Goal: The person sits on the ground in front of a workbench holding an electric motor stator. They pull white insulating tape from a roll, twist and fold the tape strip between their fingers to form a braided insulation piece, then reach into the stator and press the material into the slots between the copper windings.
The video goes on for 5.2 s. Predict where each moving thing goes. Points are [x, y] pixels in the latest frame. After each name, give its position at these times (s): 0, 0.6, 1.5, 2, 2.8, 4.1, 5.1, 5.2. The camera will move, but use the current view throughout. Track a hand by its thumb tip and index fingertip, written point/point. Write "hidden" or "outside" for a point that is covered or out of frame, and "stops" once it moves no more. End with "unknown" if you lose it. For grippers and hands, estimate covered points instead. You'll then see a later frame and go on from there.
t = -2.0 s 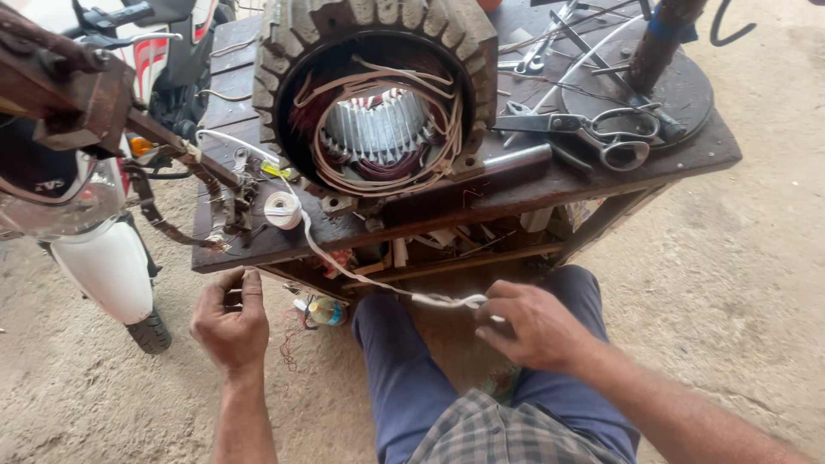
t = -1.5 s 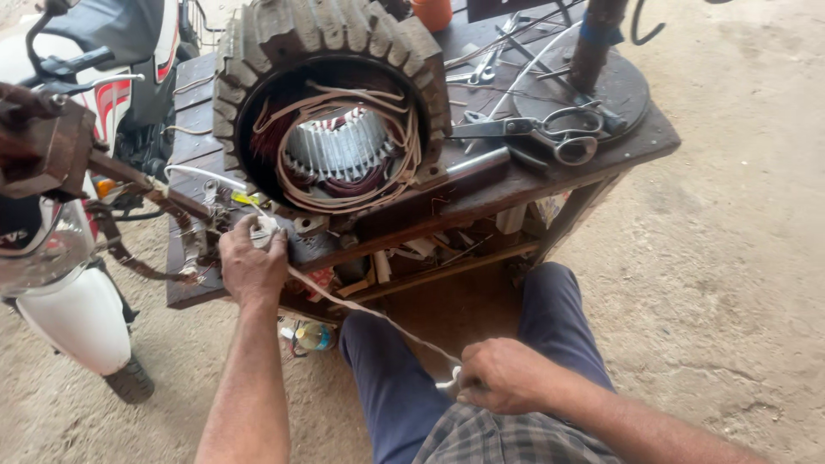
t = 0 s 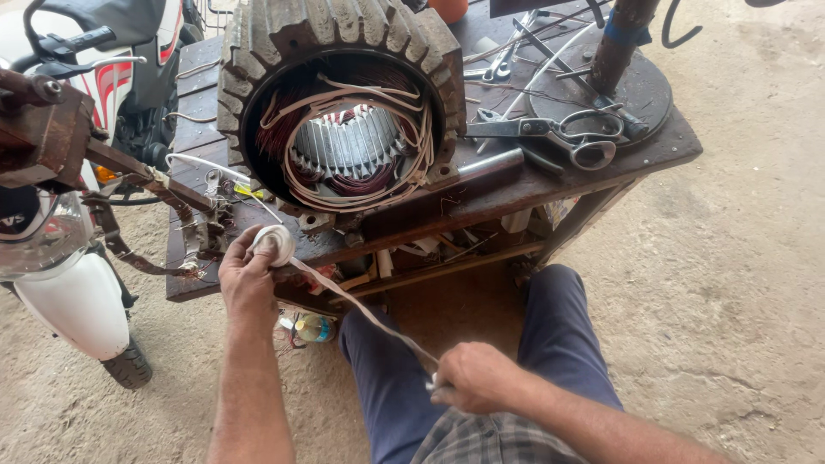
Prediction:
white tape roll: [273, 245] [303, 313] [265, 231] stops
white tape strip: [367, 313] [396, 311] [349, 299] [342, 302] [366, 296] [365, 300] [361, 290] [361, 289]
thin copper wire: hidden hidden hidden hidden hidden [398, 369] [425, 346] [425, 354]
left hand: [270, 237]/[261, 226] [308, 319]/[300, 278] [211, 282]/[203, 286] [223, 257]/[166, 264] [226, 235]/[217, 246] [379, 367]/[395, 377] [424, 359]/[431, 346] [421, 351]/[436, 344]
right hand: [436, 401]/[445, 397] [452, 381]/[466, 375] [395, 380]/[386, 365] [403, 405]/[402, 393] [428, 416]/[423, 403] [424, 372]/[409, 363] [420, 331]/[418, 323] [420, 337]/[417, 326]

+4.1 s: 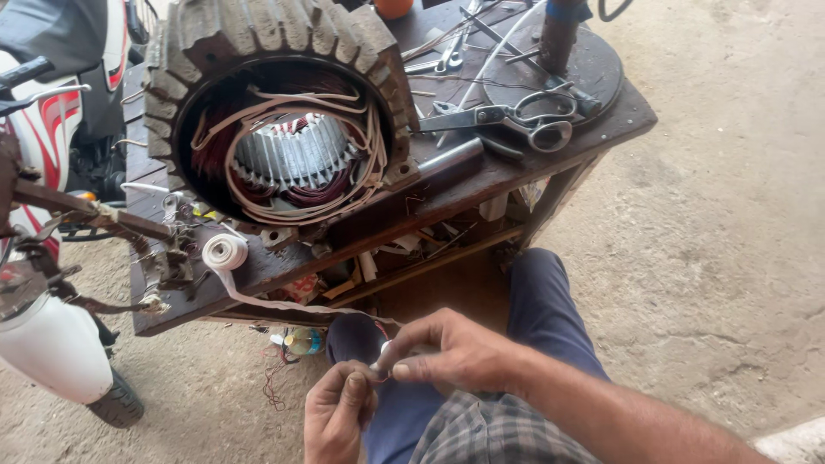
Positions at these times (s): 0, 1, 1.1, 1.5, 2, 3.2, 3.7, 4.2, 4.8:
white tape strip: [329, 311] [321, 301] [320, 301] [316, 304] [319, 301] [326, 305] [316, 305] [319, 299] [357, 306]
thin copper wire: [374, 375] [396, 350] [397, 357] [415, 390] [379, 408] [397, 359] [407, 396] [395, 377] [439, 338]
left hand: [357, 375]/[375, 383] [398, 363]/[404, 348] [396, 354]/[411, 344] [391, 356]/[403, 348] [370, 359]/[388, 381] [377, 417]/[393, 430] [387, 355]/[415, 353] [389, 375]/[400, 366] [442, 423]/[446, 432]
right hand: [395, 377]/[382, 369] [386, 336]/[384, 327] [387, 342]/[382, 331] [388, 320]/[383, 315] [387, 343]/[388, 333] [394, 297]/[392, 300] [391, 334]/[390, 334] [383, 352]/[384, 345] [430, 242]/[421, 243]

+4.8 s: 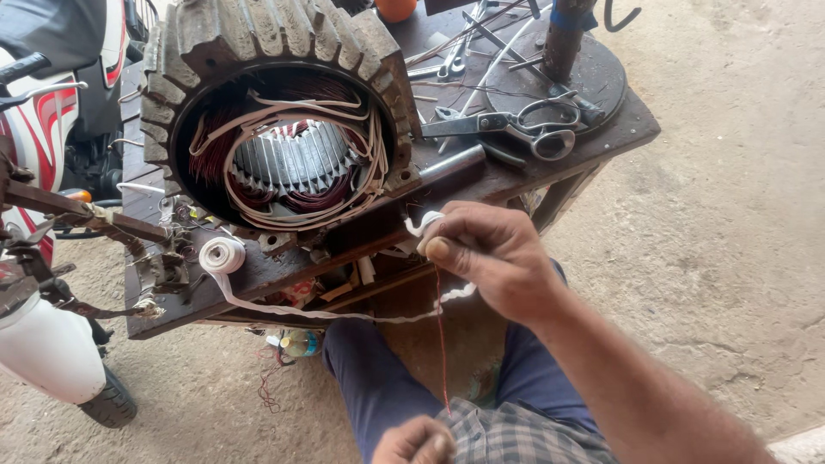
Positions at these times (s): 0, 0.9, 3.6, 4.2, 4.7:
white tape strip: [361, 317] [320, 316] [341, 314] [343, 313] [352, 312]
thin copper wire: [442, 348] [349, 365] hidden [405, 389] [385, 371]
left hand: [443, 433]/[447, 442] [384, 364]/[377, 327] outside [409, 363]/[403, 331] [393, 366]/[399, 360]
right hand: [436, 253]/[427, 254] [422, 361]/[400, 355] [435, 372]/[412, 379] [470, 346]/[438, 347] [455, 339]/[455, 331]

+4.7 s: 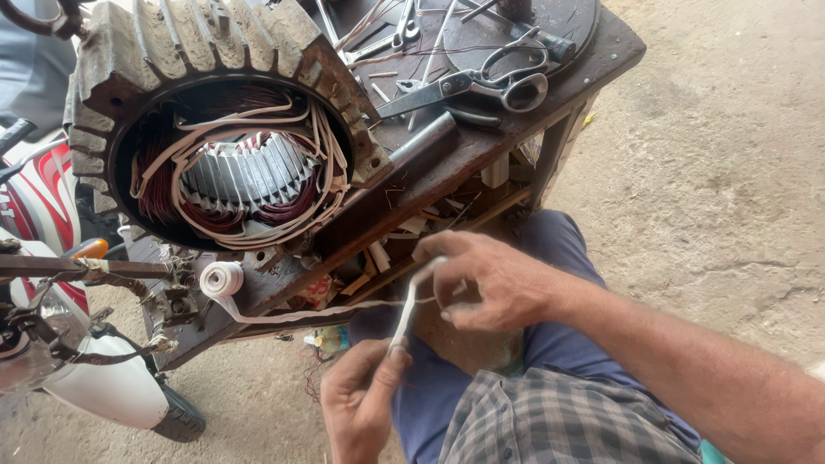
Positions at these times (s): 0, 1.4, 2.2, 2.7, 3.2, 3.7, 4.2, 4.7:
white tape strip: [348, 308] [328, 312] stops
thin copper wire: [393, 358] [399, 373] [391, 369] [395, 365] [397, 365] [401, 371] [401, 368] [404, 380]
left hand: [399, 353]/[406, 346] [403, 366]/[407, 353] [377, 361]/[396, 356] [401, 361]/[399, 354] [399, 362]/[398, 356] [399, 359]/[394, 351] [403, 367]/[400, 364] [399, 366]/[398, 356]
right hand: [456, 315]/[455, 307] [411, 370]/[400, 350] [414, 351]/[419, 349] [415, 354]/[413, 342] [411, 357]/[409, 351] [419, 352]/[407, 348] [419, 355]/[411, 357] [416, 363]/[407, 357]

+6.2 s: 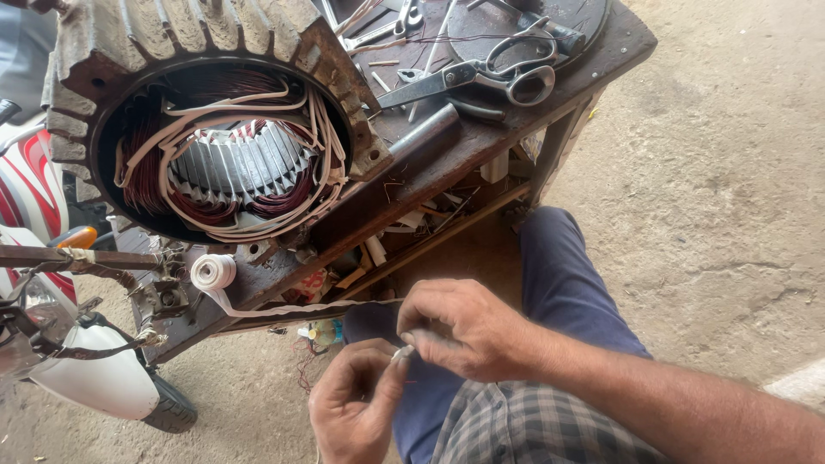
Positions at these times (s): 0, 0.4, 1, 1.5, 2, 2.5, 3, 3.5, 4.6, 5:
thin copper wire: [401, 367] [399, 368] [393, 373] [399, 375] [399, 383] [399, 365] [390, 372] [390, 348] [349, 401] [328, 371]
left hand: [402, 362]/[394, 364] [393, 361]/[393, 354] [377, 363]/[369, 346] [387, 361]/[388, 352] [364, 357]/[385, 371] [396, 364]/[388, 344] [371, 352]/[387, 374] [384, 358]/[381, 350] [373, 356]/[372, 354] [326, 363]/[324, 352]
right hand: [413, 341]/[410, 334] [403, 378]/[374, 330] [406, 350]/[400, 344] [407, 347]/[397, 341] [401, 363]/[394, 354] [403, 359]/[400, 350] [401, 382]/[395, 363] [405, 356]/[404, 348] [407, 381]/[406, 378] [412, 360]/[412, 359]

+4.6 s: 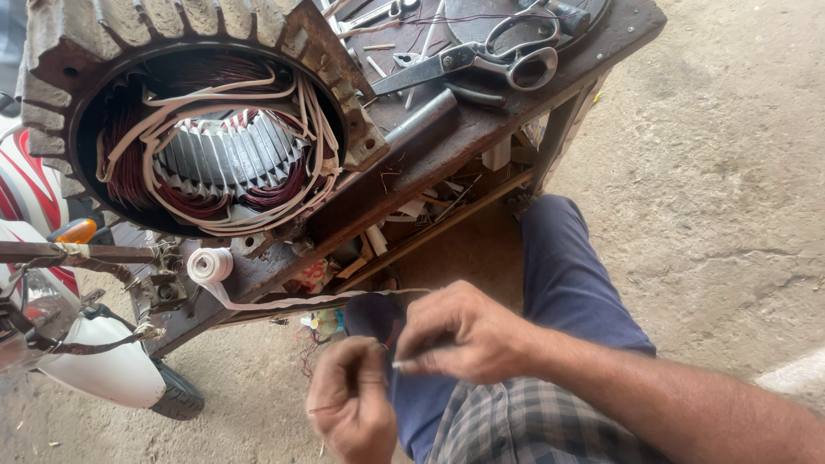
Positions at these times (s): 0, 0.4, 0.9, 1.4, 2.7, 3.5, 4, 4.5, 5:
white tape strip: [329, 295] [329, 294] [327, 297] [329, 299] [314, 304] [339, 303] [325, 300] stops
thin copper wire: [348, 393] [328, 363] [378, 337] [409, 372] [402, 376] [383, 350] [388, 348] [393, 351] [399, 350]
left hand: [371, 349]/[371, 346] [326, 355]/[324, 343] [387, 335]/[411, 317] [401, 355]/[434, 358] [414, 367]/[416, 369] [384, 361]/[405, 348] [373, 353]/[383, 342] [388, 362]/[402, 347] [408, 356]/[422, 354]
right hand: [405, 374]/[404, 371] [410, 353]/[410, 351] [407, 331]/[402, 324] [406, 335]/[395, 330] [402, 363]/[398, 359] [432, 262]/[416, 250] [413, 356]/[399, 348] [400, 324]/[382, 296] [405, 338]/[383, 331]

